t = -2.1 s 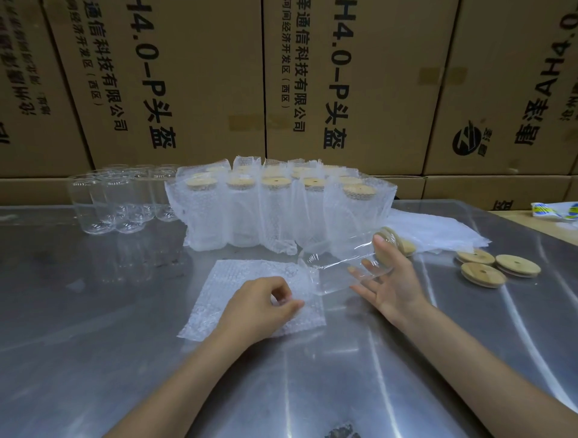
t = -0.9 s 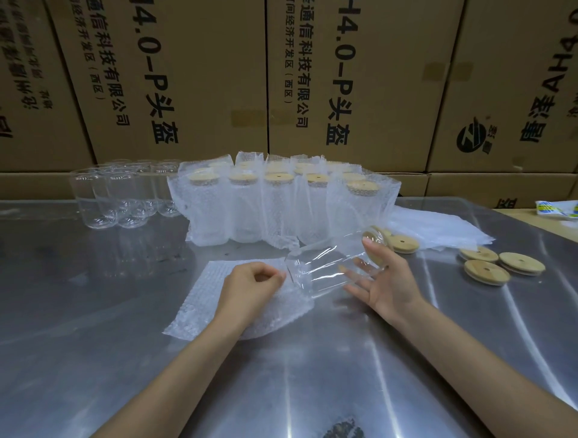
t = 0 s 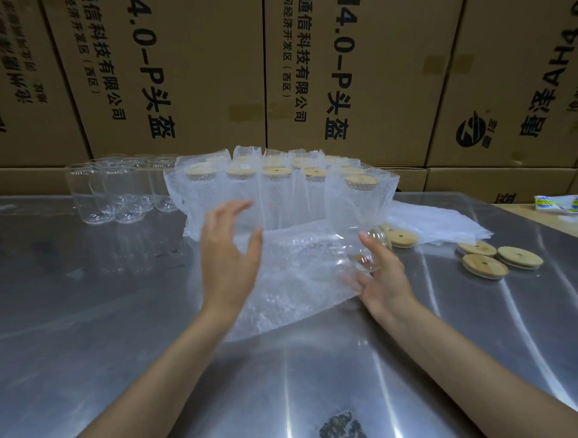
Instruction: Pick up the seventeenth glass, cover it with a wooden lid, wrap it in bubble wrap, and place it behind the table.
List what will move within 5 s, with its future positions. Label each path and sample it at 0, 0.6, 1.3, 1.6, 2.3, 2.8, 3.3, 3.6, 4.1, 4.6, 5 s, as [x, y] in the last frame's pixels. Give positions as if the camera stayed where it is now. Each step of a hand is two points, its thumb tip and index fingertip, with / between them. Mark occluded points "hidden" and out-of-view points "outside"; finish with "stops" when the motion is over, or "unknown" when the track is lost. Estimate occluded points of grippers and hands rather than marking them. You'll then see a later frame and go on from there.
clear glass with wooden lid: [330, 256] [318, 258] [321, 251] [318, 253] [322, 259] [316, 257] [307, 233] [337, 241] [348, 255] [326, 264] [238, 226]
bubble wrap pouch: [275, 278] [303, 281] [306, 258] [310, 254] [316, 260] [310, 263] [303, 247] [330, 253] [341, 265] [326, 280] [244, 232]
left hand: [260, 223]/[253, 200] [269, 242]/[277, 244] [277, 237]/[289, 241] [296, 248]/[287, 238] [285, 226]/[290, 231] [297, 253]/[279, 230] [292, 239]/[267, 237] [339, 266]/[293, 240] [354, 307]/[312, 246] [354, 288]/[335, 229] [265, 222]/[222, 191]
right hand: [355, 235]/[361, 239] [356, 239]/[346, 236] [365, 232]/[358, 228] [347, 235]/[323, 239] [360, 241]/[335, 239] [352, 237]/[331, 241] [307, 246]/[273, 256] [346, 220]/[307, 226] [349, 222]/[345, 206] [303, 268]/[317, 215] [298, 270]/[325, 231]

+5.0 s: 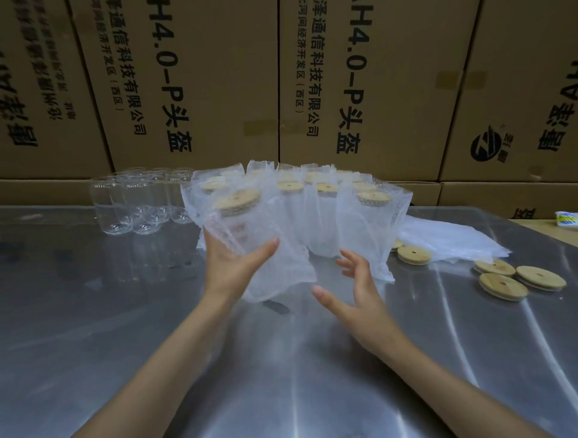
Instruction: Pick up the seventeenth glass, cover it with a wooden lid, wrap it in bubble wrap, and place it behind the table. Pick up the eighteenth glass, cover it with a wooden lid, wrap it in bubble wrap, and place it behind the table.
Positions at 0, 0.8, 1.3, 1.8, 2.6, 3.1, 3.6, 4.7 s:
clear glass with wooden lid: [251, 242] [225, 235] [224, 234] [223, 233] [218, 234] stops
bubble wrap pouch: [256, 248] [227, 237] [226, 237] [226, 236] [220, 236] stops
clear glass: [143, 207] [143, 207] [143, 207] [143, 207] [143, 207] [143, 207] [143, 207] [143, 219]
left hand: [278, 239]/[236, 208] [243, 230]/[195, 205] [243, 231]/[199, 207] [240, 229]/[196, 204] [229, 246]/[170, 232] [149, 240]/[143, 243] [156, 234]/[129, 217] [145, 221]/[152, 216]
right hand: [310, 288]/[336, 248] [350, 262]/[379, 236] [348, 261]/[380, 232] [348, 262]/[381, 232] [369, 262]/[381, 250] [270, 305]/[268, 296] [244, 305]/[239, 278] [243, 308]/[240, 281]

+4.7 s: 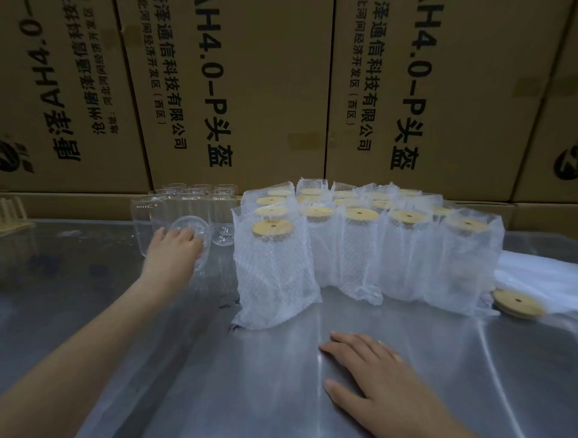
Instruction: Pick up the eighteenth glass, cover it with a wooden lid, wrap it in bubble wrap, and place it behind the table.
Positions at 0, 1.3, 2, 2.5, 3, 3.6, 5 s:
clear glass: [188, 246] [461, 361] [474, 369] [484, 375] [486, 379] [508, 387] [526, 389]
round wooden lid: [518, 303] [518, 303] [518, 304] [519, 323] [525, 314] [494, 297] [495, 294]
left hand: [191, 249]/[198, 243] [513, 389]/[424, 310] [518, 390]/[432, 317] [519, 397]/[436, 319] [522, 398]/[436, 321] [547, 414]/[451, 323] [550, 424]/[464, 334]
right hand: [321, 378]/[310, 335] [412, 377]/[451, 318] [527, 328]/[522, 298] [507, 324]/[518, 315] [502, 307]/[514, 302] [484, 298]/[467, 286] [527, 307]/[545, 287]

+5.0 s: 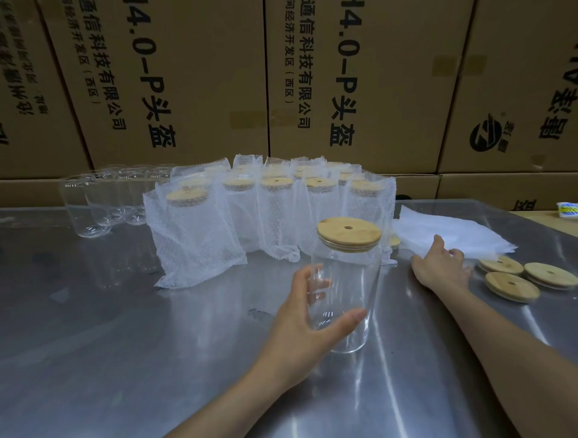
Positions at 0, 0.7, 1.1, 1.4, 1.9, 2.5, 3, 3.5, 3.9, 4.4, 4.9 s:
clear glass: [344, 294] [346, 300] [344, 305] [342, 316] [342, 316] [343, 304] [404, 260] [419, 256] [432, 252] [391, 266] [360, 282]
round wooden lid: [349, 232] [350, 232] [347, 234] [348, 237] [348, 235] [349, 234] [447, 230] [474, 241] [492, 244] [442, 244] [404, 254]
bubble wrap pouch: [452, 235] [452, 240] [436, 232] [421, 161] [284, 188] [268, 262] [268, 226] [328, 317] [284, 321] [246, 327] [243, 327]
left hand: [366, 320]/[330, 268] [365, 318]/[330, 265] [364, 321]/[327, 268] [373, 319]/[309, 235] [279, 238]/[302, 236] [234, 241]/[237, 287] [249, 288]/[280, 260] [314, 307]/[267, 330] [297, 288]/[263, 305] [332, 313]/[299, 328] [294, 300]/[294, 307]
right hand: [419, 255]/[436, 239] [435, 250]/[445, 262] [473, 240]/[460, 253] [425, 216]/[423, 216] [327, 264]/[333, 241] [329, 279]/[362, 223] [425, 224]/[449, 234] [446, 226]/[470, 242] [466, 224]/[484, 248] [417, 231]/[434, 244] [383, 244]/[383, 245]

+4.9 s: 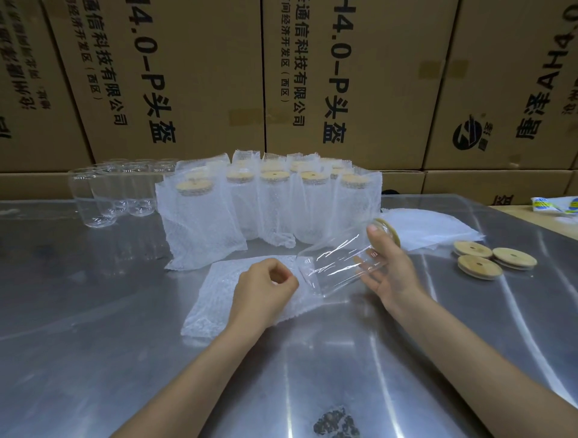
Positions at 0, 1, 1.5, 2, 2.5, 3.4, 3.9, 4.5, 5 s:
clear glass: [348, 260] [340, 258] [354, 260] [344, 263] [339, 261] [332, 250] [324, 256] [313, 246] [317, 252]
round wooden lid: [386, 237] [379, 244] [381, 236] [381, 239] [377, 237] [382, 231] [372, 243] [364, 253] [371, 257]
bubble wrap pouch: [248, 296] [275, 296] [280, 269] [266, 280] [272, 278] [238, 258] [252, 265] [268, 224] [297, 266]
left hand: [291, 276]/[291, 282] [309, 284]/[291, 255] [272, 277]/[276, 244] [298, 302]/[297, 257] [284, 267]/[285, 270] [268, 237]/[262, 254] [303, 246]/[288, 261] [310, 236]/[305, 222] [264, 232]/[268, 243]
right hand: [368, 228]/[368, 230] [369, 229]/[366, 229] [381, 223]/[366, 233] [373, 225]/[369, 228] [368, 225]/[361, 229] [358, 225]/[359, 220] [358, 234]/[354, 223] [358, 230]/[346, 233] [361, 232]/[348, 235]

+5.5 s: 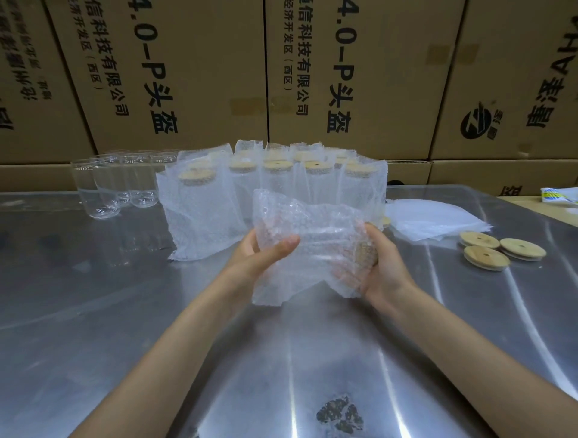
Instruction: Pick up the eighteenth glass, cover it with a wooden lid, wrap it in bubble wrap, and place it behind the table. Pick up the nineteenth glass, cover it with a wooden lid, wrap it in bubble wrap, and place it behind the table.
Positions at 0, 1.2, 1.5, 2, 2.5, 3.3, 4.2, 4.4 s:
clear glass: [316, 242] [314, 245] [300, 216] [339, 235] [352, 246] [297, 250] [253, 210] [248, 209]
round wooden lid: [367, 250] [362, 252] [335, 189] [380, 208] [372, 202] [296, 202] [251, 175] [245, 174]
bubble wrap pouch: [309, 247] [311, 250] [294, 225] [325, 240] [343, 254] [296, 257] [255, 211] [249, 210]
left hand: [299, 237]/[291, 223] [298, 249]/[291, 223] [263, 216]/[287, 213] [319, 242]/[304, 225] [352, 292]/[326, 230] [315, 225]/[260, 178] [224, 218]/[178, 211] [224, 218]/[180, 210]
right hand: [358, 222]/[339, 226] [356, 217]/[343, 216] [398, 197]/[382, 200] [370, 204]/[335, 205] [352, 212]/[347, 195] [274, 285]/[296, 228] [231, 224]/[274, 192] [225, 222]/[267, 193]

